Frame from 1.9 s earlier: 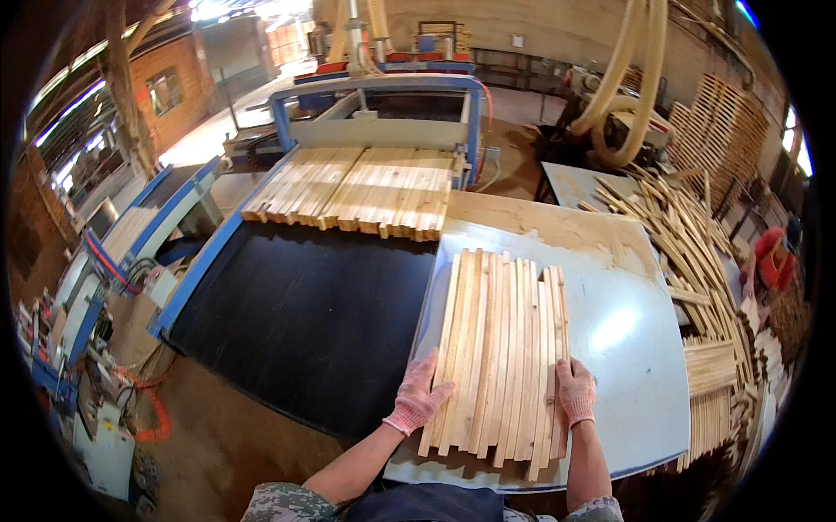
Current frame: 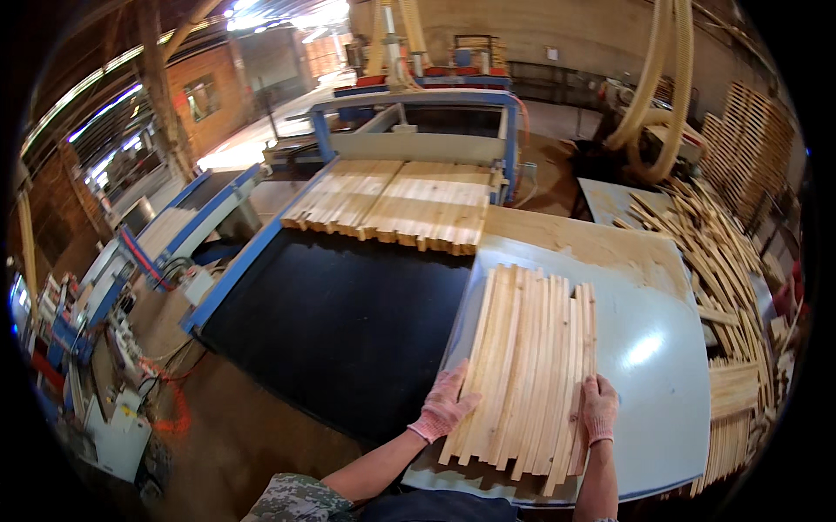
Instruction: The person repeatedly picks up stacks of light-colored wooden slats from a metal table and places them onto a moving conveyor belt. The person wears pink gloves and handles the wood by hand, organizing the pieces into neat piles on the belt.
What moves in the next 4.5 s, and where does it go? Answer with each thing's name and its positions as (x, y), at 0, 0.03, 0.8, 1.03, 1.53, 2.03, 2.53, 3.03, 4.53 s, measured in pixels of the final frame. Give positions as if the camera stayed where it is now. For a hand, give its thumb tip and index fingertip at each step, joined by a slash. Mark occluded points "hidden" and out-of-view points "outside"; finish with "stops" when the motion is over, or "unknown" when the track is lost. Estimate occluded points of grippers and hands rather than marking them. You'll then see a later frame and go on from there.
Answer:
batch of wooden slats: (525, 373) (526, 372) (530, 371) (531, 371) (532, 370) (531, 369) (538, 363) (453, 369) (288, 261)
left hand: (478, 397)/(464, 363) (478, 397)/(464, 363) (482, 395)/(465, 361) (481, 395)/(465, 361) (482, 394)/(465, 361) (484, 393)/(467, 359) (501, 391)/(477, 359) (400, 387)/(390, 346) (352, 440)/(351, 444)
right hand: (593, 380)/(596, 378) (593, 379)/(596, 378) (594, 376)/(596, 376) (593, 376)/(596, 376) (594, 376)/(596, 375) (595, 373)/(593, 376) (591, 364)/(595, 376) (490, 376)/(505, 384) outside

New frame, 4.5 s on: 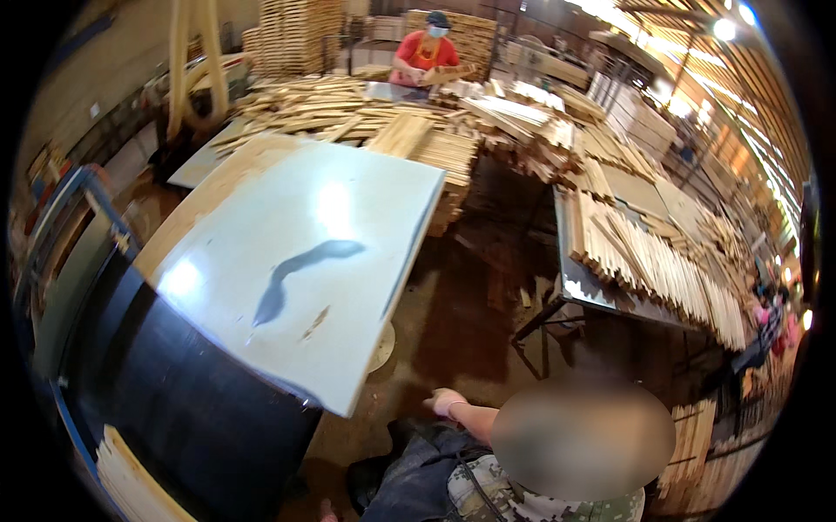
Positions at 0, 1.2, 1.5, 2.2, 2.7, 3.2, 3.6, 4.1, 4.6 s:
pair of wooden slats: hidden (627, 255) (627, 255) (622, 244) (629, 265) (615, 279) (665, 320) (634, 431) (627, 430)
left hand: (334, 482)/(340, 484) (447, 320)/(444, 326) (473, 284)/(469, 288) (523, 288)/(521, 293) (623, 283)/(618, 292) (608, 304)/(599, 307) (617, 345)/(617, 336) (597, 331)/(591, 332) (551, 306)/(549, 305)
right hand: (431, 407)/(436, 407) (558, 368)/(558, 377) (604, 305)/(607, 311) (633, 275)/(638, 268) (629, 272)/(619, 275) (609, 287)/(603, 288) (648, 320)/(644, 327) (623, 431)/(618, 443) (614, 417)/(609, 427)

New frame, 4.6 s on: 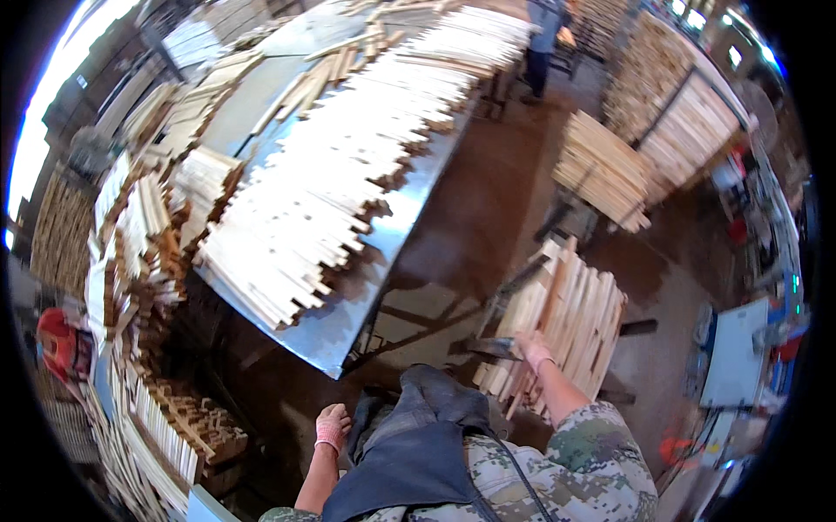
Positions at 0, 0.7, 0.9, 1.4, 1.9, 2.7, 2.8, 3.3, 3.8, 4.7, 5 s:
batch of wooden slats: (277, 254) (277, 254) (277, 254) (274, 251) (275, 254) (225, 470) (242, 513) outside outside hidden hidden
left hand: (342, 407)/(340, 409) (285, 362)/(284, 362) (268, 330)/(258, 334) (260, 293)/(245, 305) (266, 293)/(257, 303) (264, 510)/(261, 521) outside outside outside unknown
right hand: (520, 334)/(528, 334) (393, 267)/(405, 250) (345, 222)/(358, 202) (301, 210)/(323, 205) (310, 213)/(329, 211) (207, 404)/(219, 382) (210, 454)/(218, 432) outside outside unknown

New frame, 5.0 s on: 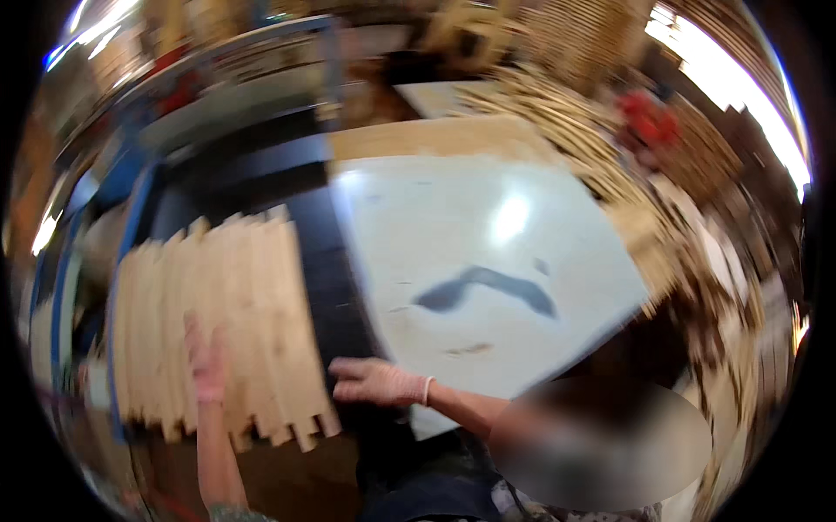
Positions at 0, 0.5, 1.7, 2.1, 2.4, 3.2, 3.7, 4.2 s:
batch of wooden slats: (684, 438) (684, 438) (684, 438) (684, 438) (684, 438) (680, 432) (653, 451) (655, 451)
left hand: (208, 337)/(201, 322) (561, 409)/(554, 403) (591, 380)/(588, 380) (640, 397)/(636, 397) (661, 395)/(646, 382) (668, 393)/(656, 391) (639, 419)/(628, 416) (647, 421)/(636, 420)
right hand: (338, 390)/(332, 374) (542, 457)/(535, 459) (621, 481)/(621, 493) (649, 487)/(649, 502) (651, 497)/(647, 508) (667, 473)/(665, 475) (630, 501)/(625, 501) (628, 502)/(622, 500)

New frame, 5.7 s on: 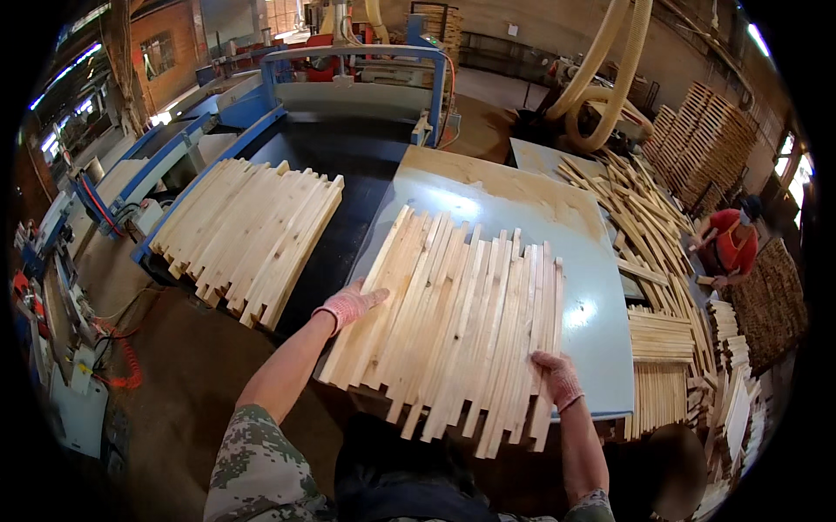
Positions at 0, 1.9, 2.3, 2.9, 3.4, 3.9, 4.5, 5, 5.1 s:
batch of wooden slats: (457, 326) (479, 292) (479, 292) (485, 289) (487, 292) (486, 295) (493, 307) (496, 301) (496, 301)
left hand: (386, 293)/(367, 287) (339, 320)/(350, 322) (192, 267)/(204, 268) (160, 226)/(141, 214) (159, 217)/(147, 209) (236, 352)/(242, 362) (288, 385)/(284, 390) (305, 392)/(300, 392) (311, 394)/(306, 394)
right hand: (539, 353)/(534, 349) (453, 291)/(479, 270) (371, 266)/(391, 250) (441, 308)/(459, 280) (434, 307)/(454, 278) (427, 300)/(443, 276) (408, 292)/(428, 269) (330, 432)/(340, 431) (364, 458)/(373, 461)

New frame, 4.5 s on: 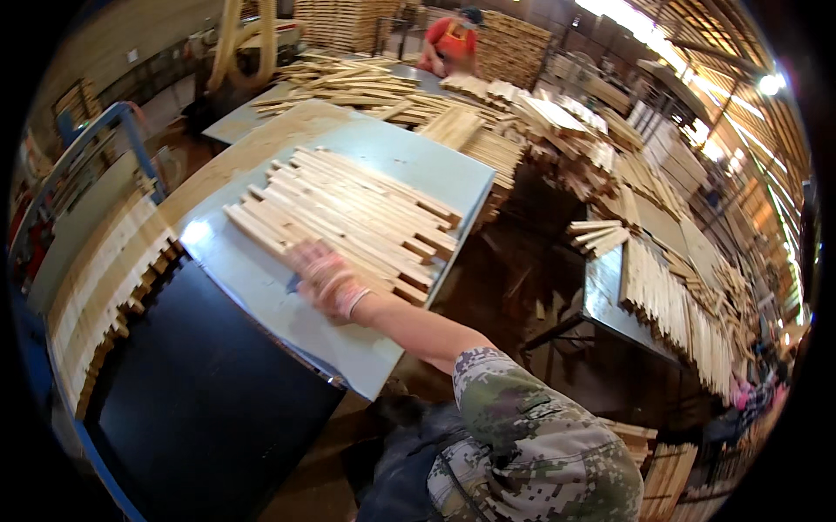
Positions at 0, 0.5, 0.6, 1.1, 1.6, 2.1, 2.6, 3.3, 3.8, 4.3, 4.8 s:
small bunch of wooden slats: (598, 235) (598, 235) (598, 235) (598, 235) (598, 235) (598, 235) (598, 235) (598, 235) (602, 237) (611, 262) (611, 264)
left hand: (348, 469)/(353, 476) (359, 453)/(357, 460) (362, 447)/(359, 454) (400, 420)/(392, 426) (421, 382)/(411, 387) (445, 354)/(435, 358) (458, 309)/(441, 319) (504, 261)/(499, 267) (582, 244)/(575, 235) (607, 300)/(598, 290) (560, 265)/(552, 271)
right hand: (301, 288)/(290, 257) (422, 424)/(417, 417) (448, 401)/(449, 396) (503, 404)/(502, 410) (518, 409)/(515, 414) (523, 412)/(520, 415) (543, 360)/(540, 368) (572, 285)/(575, 291) (584, 258)/(590, 270) (621, 297)/(626, 306) (581, 294)/(578, 303)

